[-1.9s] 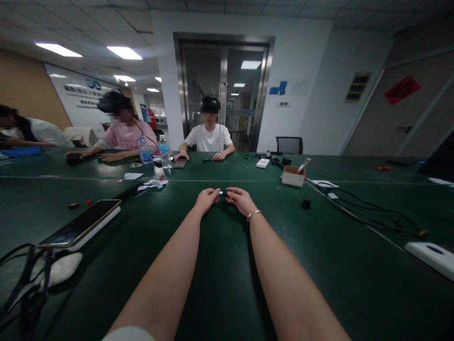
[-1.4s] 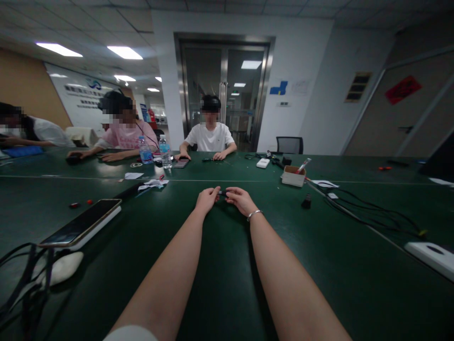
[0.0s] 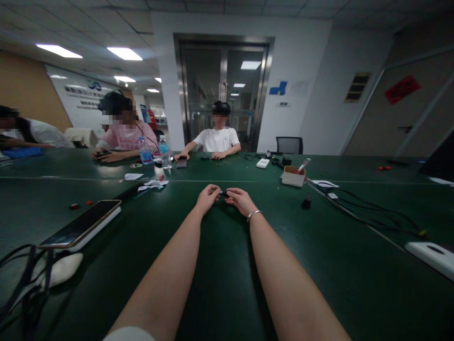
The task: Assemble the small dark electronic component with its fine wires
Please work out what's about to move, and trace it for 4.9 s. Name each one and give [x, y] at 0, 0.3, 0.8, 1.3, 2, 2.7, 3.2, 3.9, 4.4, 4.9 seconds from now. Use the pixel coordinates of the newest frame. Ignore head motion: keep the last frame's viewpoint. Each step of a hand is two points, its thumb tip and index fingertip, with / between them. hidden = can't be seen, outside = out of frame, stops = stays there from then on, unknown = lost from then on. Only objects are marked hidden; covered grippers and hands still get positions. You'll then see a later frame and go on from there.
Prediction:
left hand: [221, 188]/[220, 189] [220, 189]/[219, 194] [218, 186]/[219, 194] [220, 189]/[219, 190] [218, 185]/[216, 197] [221, 190]/[220, 191] [221, 187]/[216, 199] [224, 189]/[222, 189] [223, 190]/[224, 187] [222, 191]/[222, 192]

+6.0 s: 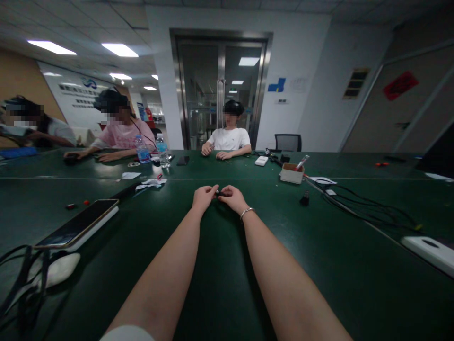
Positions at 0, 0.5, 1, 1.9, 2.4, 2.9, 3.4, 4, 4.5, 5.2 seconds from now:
small black component housing: [221, 194] hidden hidden [119, 221] stops
small silver electronic insert: [216, 195] hidden hidden [146, 211] stops
small black component housing: [304, 200] [304, 200] [275, 197] [230, 193] [226, 195] stops
left hand: [218, 186]/[216, 194] [222, 193]/[221, 193] [153, 201]/[151, 201] [231, 193]/[234, 189] [222, 194]/[221, 191] [221, 190]/[221, 192] [222, 192]/[222, 193] [221, 187]/[221, 197] [222, 191]/[221, 194] [221, 191]/[221, 189]
right hand: [219, 198]/[222, 193] [249, 183]/[251, 181] unknown

